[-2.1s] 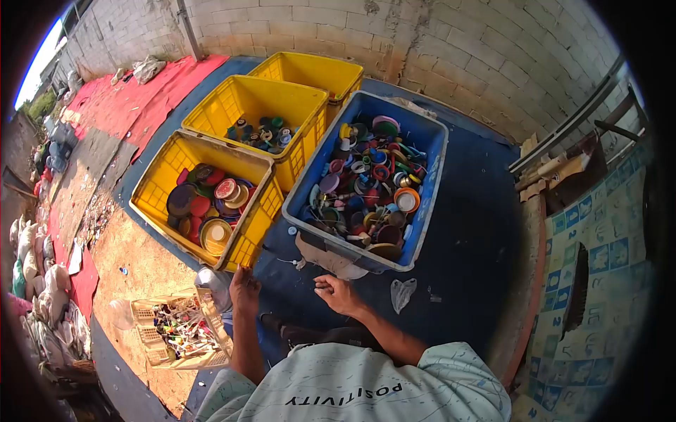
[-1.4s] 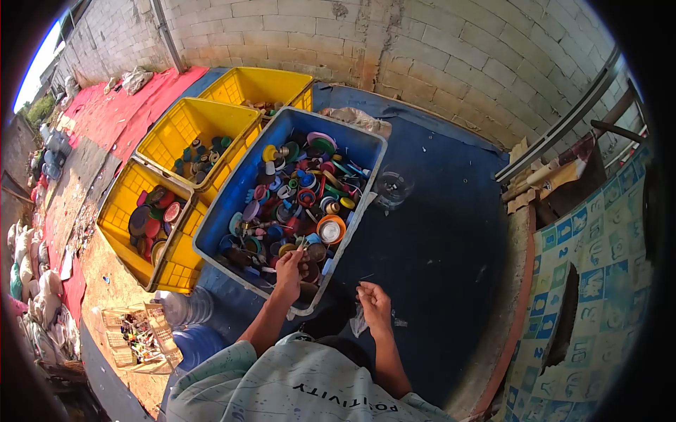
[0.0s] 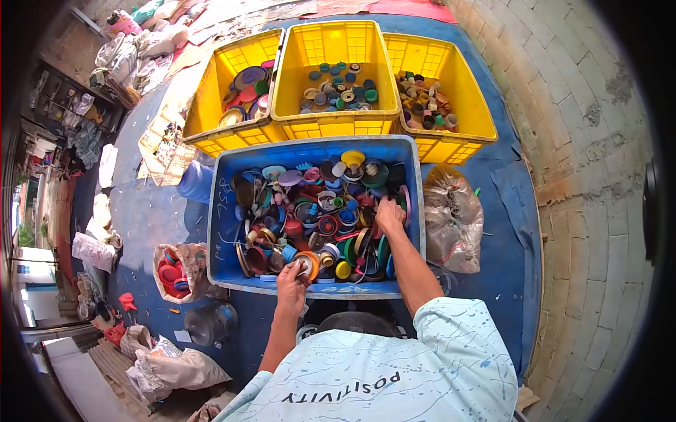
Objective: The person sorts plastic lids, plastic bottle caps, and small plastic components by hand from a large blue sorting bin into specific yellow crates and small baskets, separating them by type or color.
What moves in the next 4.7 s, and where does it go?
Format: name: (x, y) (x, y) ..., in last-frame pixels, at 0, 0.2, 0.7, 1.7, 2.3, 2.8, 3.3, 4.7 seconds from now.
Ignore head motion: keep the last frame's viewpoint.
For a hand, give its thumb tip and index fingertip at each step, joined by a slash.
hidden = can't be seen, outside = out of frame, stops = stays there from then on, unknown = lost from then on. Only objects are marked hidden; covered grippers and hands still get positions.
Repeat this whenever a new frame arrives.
yellow funnel-shaped cap: (353, 159) (353, 159) (353, 159) (331, 207) (323, 209) (435, 189) (455, 176) hidden
black oval lid: hidden hidden (383, 221) (368, 238) (362, 234) (472, 201) (486, 195) hidden
left hand: (296, 263)/(299, 263) (295, 256)/(298, 257) (329, 213)/(330, 215) (331, 219)/(334, 224) (323, 223)/(327, 228) (440, 203)/(442, 208) (463, 186)/(464, 193) (349, 231)/(355, 237)
right hand: (382, 207)/(386, 201) (377, 208)/(384, 206) (382, 223)/(389, 217) (374, 247)/(371, 241) (370, 245)/(368, 244) (475, 214)/(472, 211) (488, 202)/(487, 202) (425, 195)/(427, 189)

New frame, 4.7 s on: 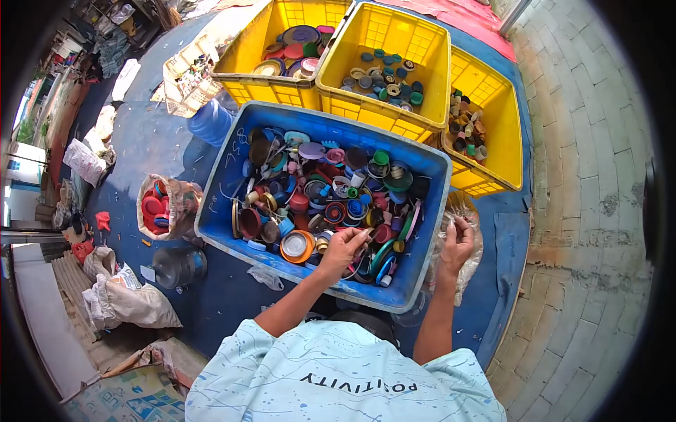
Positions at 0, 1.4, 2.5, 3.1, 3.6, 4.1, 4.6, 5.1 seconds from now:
red-orange bottle cap: (335, 213) (335, 213) (291, 219) (299, 213) (334, 177) (378, 77) (382, 91) (382, 91)
round blue bottle cap: hidden (360, 213) (326, 191) (343, 178) (395, 183) (423, 91) hidden hidden
left hand: (365, 231)/(368, 239) (321, 207)/(316, 207) (281, 217)/(282, 215) (283, 215)/(284, 211) (325, 176)/(324, 175) (370, 65)/(372, 72) (320, 168)/(323, 171) (304, 217)/(307, 220)
right hand: (449, 223)/(452, 217) (369, 215)/(373, 216) (333, 187)/(334, 185) (343, 179)/(351, 171) (392, 185)/(391, 183) (423, 99)/(419, 97) (408, 198)/(409, 193) (367, 209)/(369, 207)

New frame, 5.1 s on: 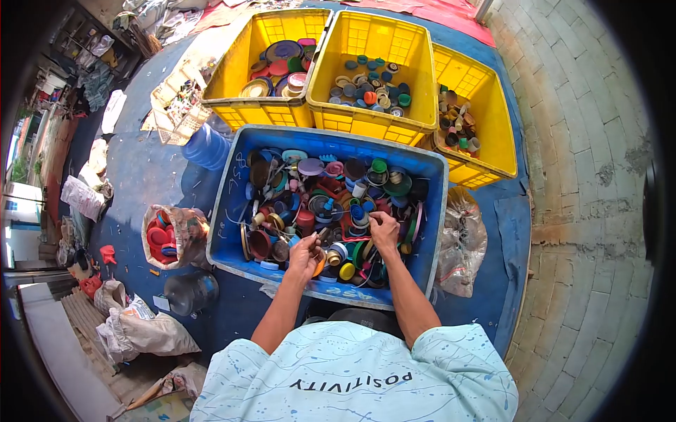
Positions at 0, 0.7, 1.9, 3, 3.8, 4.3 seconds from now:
irregular bright blue plastic piece: (358, 213) (362, 211) (414, 241) (505, 160) hidden hidden
small light green cap: hidden hidden (344, 203) (485, 139) hidden hidden
left hand: (313, 234)/(316, 236) (318, 232)/(320, 234) (353, 203)/(340, 200) (484, 136)/(480, 141) (342, 206)/(341, 209) (310, 235)/(311, 237)
right hand: (372, 218)/(373, 215) (359, 218)/(367, 208) (426, 246)/(421, 243) (513, 167)/(507, 164) (451, 211)/(452, 206) (384, 230)/(387, 227)

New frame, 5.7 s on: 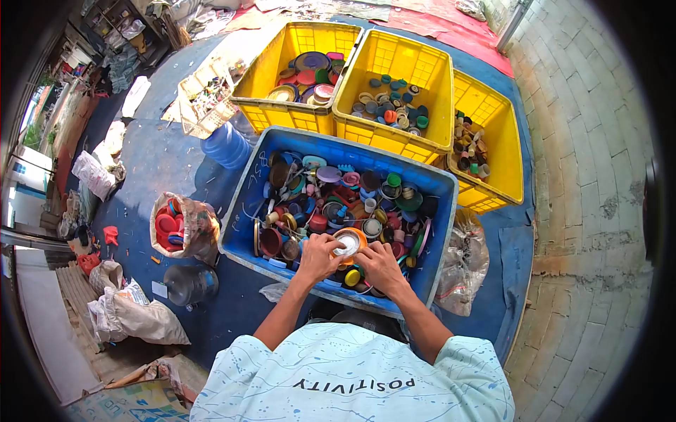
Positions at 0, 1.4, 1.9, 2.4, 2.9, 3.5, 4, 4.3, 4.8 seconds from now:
round white lid: (346, 245) (208, 350) (168, 312) (155, 195) (178, 125) (221, 81) (275, 57) (308, 30) hidden
wide orange lid: (352, 244) (252, 304) (216, 262) (208, 166) (227, 140) (259, 103) (306, 88) (329, 55) (340, 51)
left hand: (344, 257)/(342, 248) (201, 355)/(203, 354) (165, 320)/(165, 320) (145, 202)/(150, 197) (171, 125)/(173, 126) (211, 80)/(218, 80) (267, 55)/(272, 58) (291, 30)/(295, 41) (225, 75)/(226, 77)
right hand: (363, 266)/(357, 258) (229, 340)/(236, 331) (188, 285)/(193, 278) (176, 169)/(186, 165) (191, 127)/(201, 129) (232, 81)/(240, 85) (290, 58)/(295, 64) (308, 33)/(313, 42) (252, 80)/(260, 83)

